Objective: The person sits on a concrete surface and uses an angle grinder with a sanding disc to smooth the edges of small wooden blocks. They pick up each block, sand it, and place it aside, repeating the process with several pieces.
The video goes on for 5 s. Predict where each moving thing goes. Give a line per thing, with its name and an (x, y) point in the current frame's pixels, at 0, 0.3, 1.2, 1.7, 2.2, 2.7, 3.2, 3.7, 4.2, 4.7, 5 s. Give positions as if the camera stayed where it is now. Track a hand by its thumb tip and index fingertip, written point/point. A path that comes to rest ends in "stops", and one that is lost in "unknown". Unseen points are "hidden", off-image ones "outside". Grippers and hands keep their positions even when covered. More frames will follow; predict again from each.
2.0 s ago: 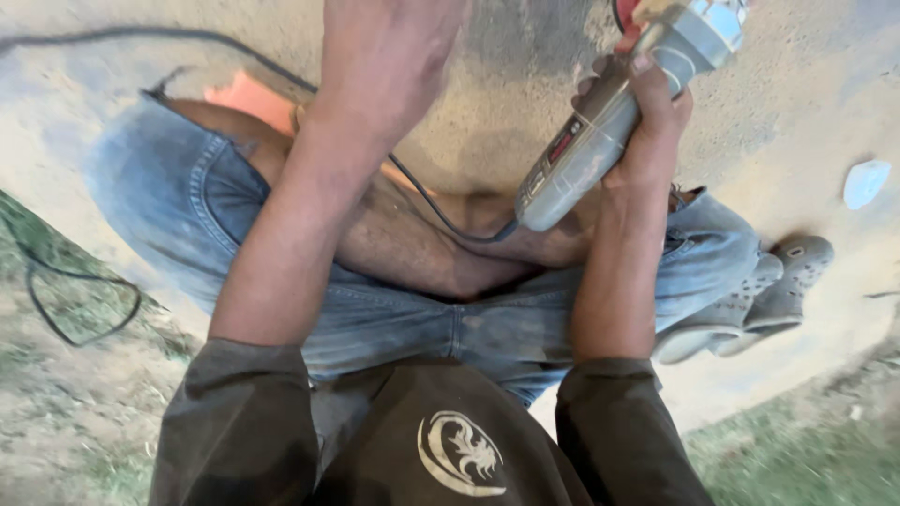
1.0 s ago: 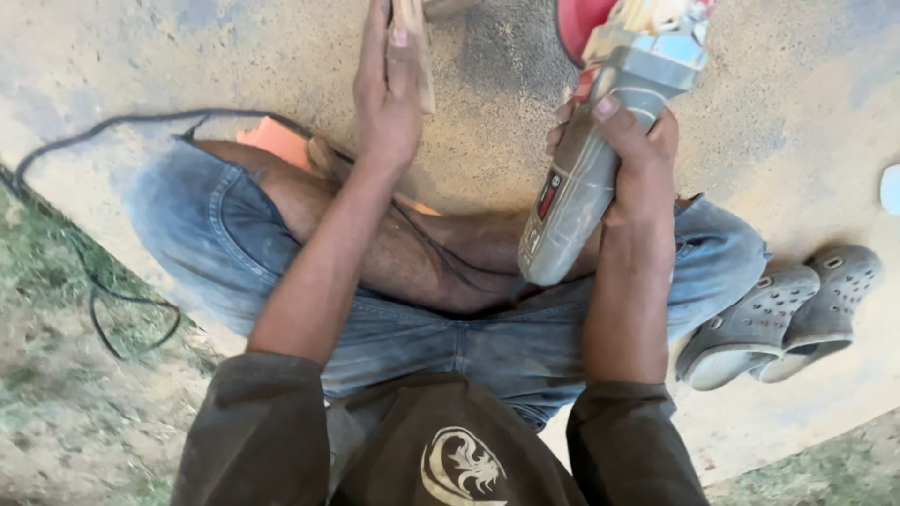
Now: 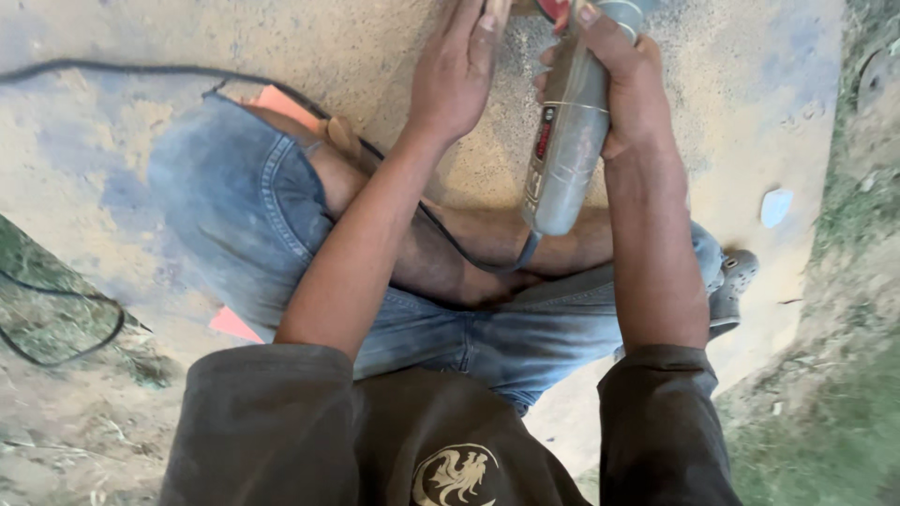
grey angle grinder with red sanding disc: (579, 77) (588, 102) (652, 112) (627, 101) (639, 101) (695, 111) (634, 107) (673, 132) (671, 131) (633, 138) (626, 148)
joined wooden block piece: (499, 8) (510, 17) outside outside outside outside outside (571, 5) outside (455, 39) (473, 22)
left hand: (487, 18)/outside (505, 12)/(508, 0) (520, 19)/outside (528, 19)/outside (532, 29)/outside (540, 25)/outside (546, 24)/outside (544, 35)/outside (497, 31)/outside (443, 110)/outside (446, 80)/outside
right hand: (588, 16)/(568, 23) (591, 50)/(571, 55) (669, 76)/(635, 83) (645, 67)/(616, 71) (659, 68)/(625, 71) (725, 71)/(681, 75) (655, 73)/(616, 80) (702, 99)/(657, 99) (701, 113)/(667, 103) (678, 115)/(639, 102) (665, 127)/(626, 109)

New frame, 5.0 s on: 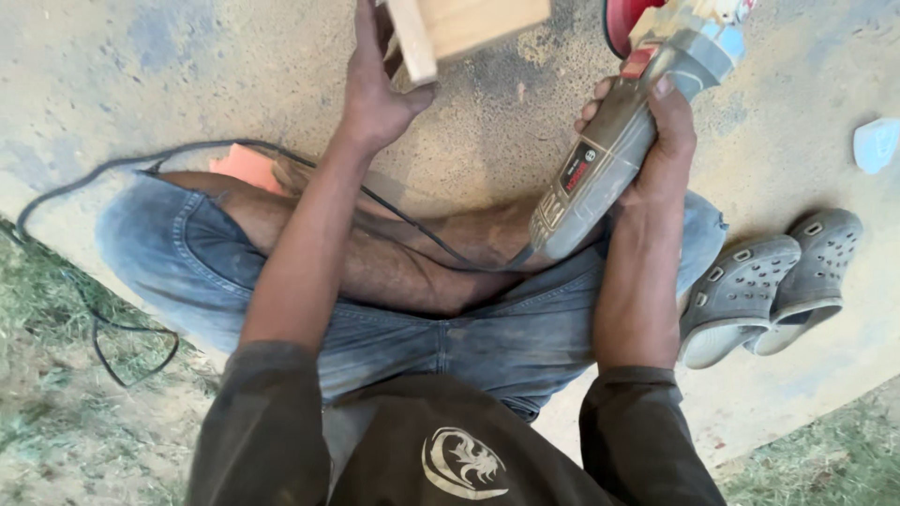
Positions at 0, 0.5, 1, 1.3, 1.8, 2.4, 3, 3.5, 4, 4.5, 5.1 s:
grey angle grinder with red sanding disc: (633, 115) (610, 129) (584, 79) (592, 93) (583, 140) (655, 122) (685, 133) (623, 120) (651, 128) (583, 117) (633, 162)
joined wooden block piece: (447, 25) (487, 29) (513, 9) (516, 14) (507, 22) (534, 13) (551, 16) (524, 32) (524, 26) (509, 36) (521, 2)
left hand: (438, 89)/outside (455, 81)/outside (495, 69)/outside (494, 66)/outside (493, 69)/outside (496, 76)/outside (497, 81)/(486, 4) (499, 76)/(485, 19) (488, 73)/(478, 2) (494, 75)/(485, 15) (462, 38)/outside
right hand: (671, 82)/(629, 71) (625, 110)/(599, 95) (581, 24)/(566, 35) (582, 59)/(570, 56) (573, 121)/(566, 117) (663, 82)/(636, 87) (716, 86)/(673, 96) (633, 81)/(610, 85) (661, 86)/(635, 81) (567, 71)/(558, 78) (643, 134)/(622, 120)

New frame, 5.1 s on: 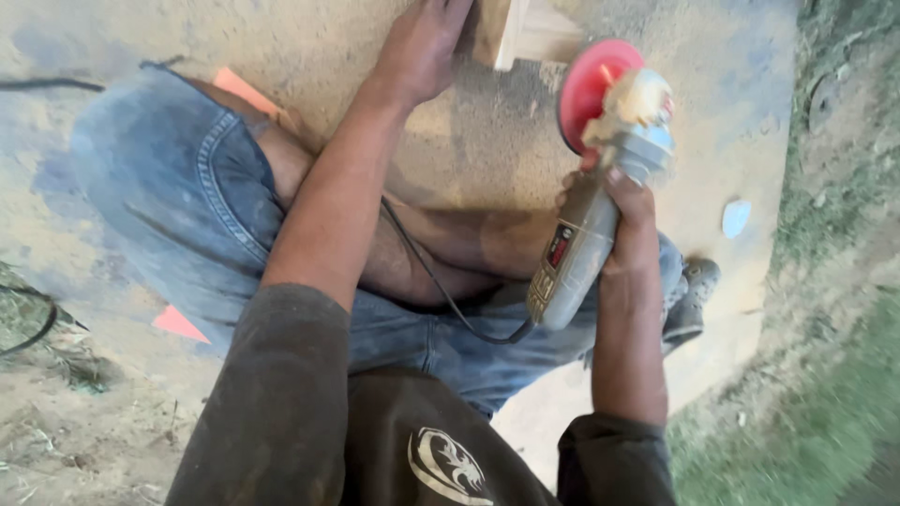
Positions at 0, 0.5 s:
grey angle grinder with red sanding disc: (598, 194) (588, 160)
right hand: (615, 172)/(592, 157) (621, 155)/(585, 132)

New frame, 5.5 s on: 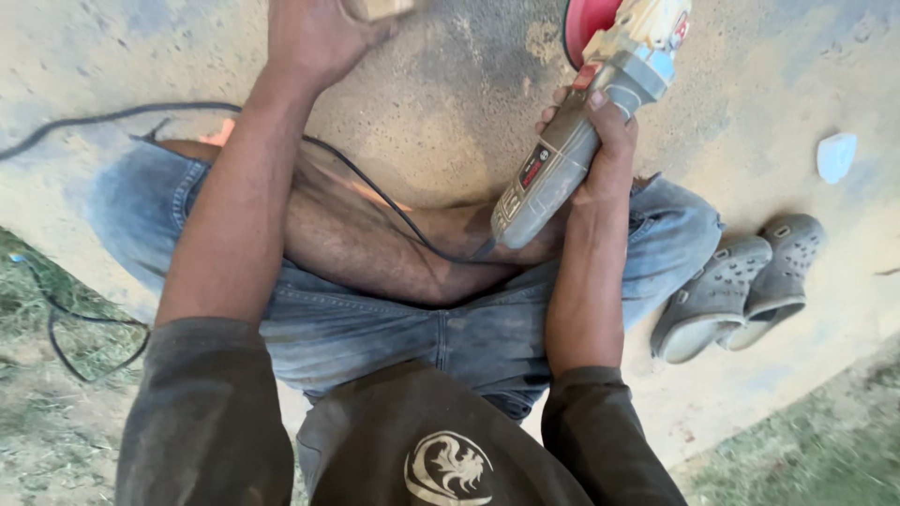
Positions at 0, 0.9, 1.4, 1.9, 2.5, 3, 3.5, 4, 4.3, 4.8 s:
grey angle grinder with red sanding disc: (584, 119) (579, 117) (580, 93) (493, 61) (534, 65) (560, 100) (616, 127) (618, 99) (639, 102) (649, 106)
joined wooden block piece: (380, 7) (387, 32) outside outside outside outside outside outside outside outside
left hand: (398, 33)/outside (464, 96)/(373, 34) (414, 61)/(405, 15) (358, 1)/outside outside (401, 11)/outside (501, 25)/outside (546, 20)/(526, 3) (558, 17)/(538, 2) (562, 13)/(544, 5)
right hand: (598, 99)/(585, 80) (596, 86)/(580, 71) (602, 57)/(585, 39) (493, 25)/(490, 5) (536, 31)/(533, 10) (566, 86)/(562, 52) (611, 100)/(597, 82) (602, 76)/(590, 60) (627, 66)/(614, 61) (635, 73)/(616, 64)

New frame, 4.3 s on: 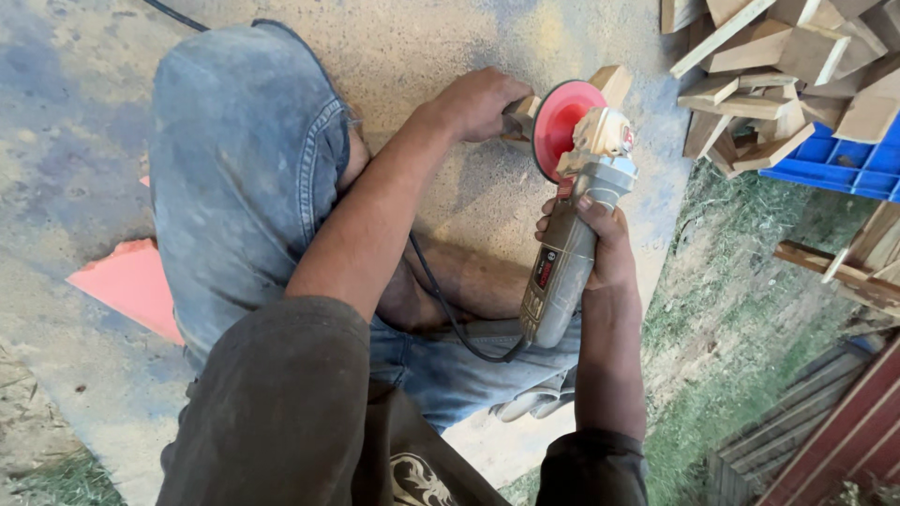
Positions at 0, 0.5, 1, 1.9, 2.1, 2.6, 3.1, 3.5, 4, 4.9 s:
grey angle grinder with red sanding disc: (574, 225) (579, 231) (575, 238) (583, 278) (586, 282) (567, 231) (550, 223) (575, 241) (557, 257) (565, 253)
joined wooden block piece: (551, 110) (553, 112) (549, 114) (553, 134) (552, 135) (476, 61) (491, 45) (511, 64) (524, 104) (545, 103)
left hand: (529, 132)/(519, 113) (528, 130)/(520, 117) (523, 130)/(515, 113) (504, 135)/(501, 117) (501, 131)/(496, 118) (403, 110)/(412, 91) (455, 76)/(460, 49) (460, 103)/(458, 74) (469, 119)/(477, 101) (496, 110)/(508, 110)
right hand: (583, 200)/(565, 189) (586, 207)/(565, 191) (584, 212)/(562, 198) (603, 258)/(577, 239) (610, 266)/(584, 250) (591, 220)/(578, 205) (574, 213)/(561, 196) (594, 249)/(583, 213) (569, 247)/(554, 222) (580, 233)/(558, 216)

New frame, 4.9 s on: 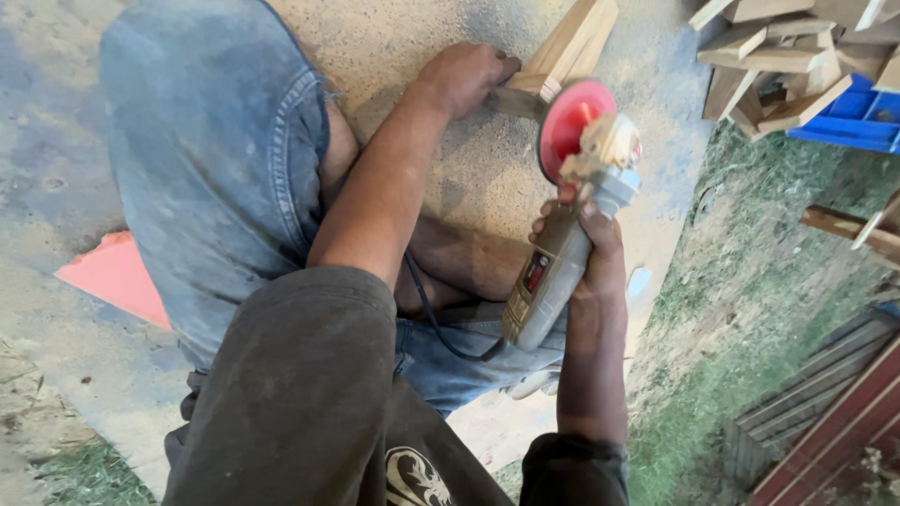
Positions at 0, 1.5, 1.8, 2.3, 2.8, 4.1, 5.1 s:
grey angle grinder with red sanding disc: (574, 228) (570, 214) (569, 213) (564, 215) (565, 216) (538, 195) (551, 216)
joined wooden block piece: (551, 67) (527, 57) (463, 101) (439, 47) (448, 65) (475, 91) (508, 109)
left hand: (499, 77)/(512, 77) (471, 60)/(488, 47) (414, 99)/(442, 86) (413, 160)/(411, 90) (414, 97)/(426, 5) (420, 76)/(436, 43) (470, 81)/(475, 60)
right hand: (589, 207)/(566, 189) (605, 206)/(581, 182) (606, 205)/(583, 186) (599, 207)/(581, 187) (598, 211)/(575, 187) (562, 173)/(537, 161) (571, 186)/(549, 174)

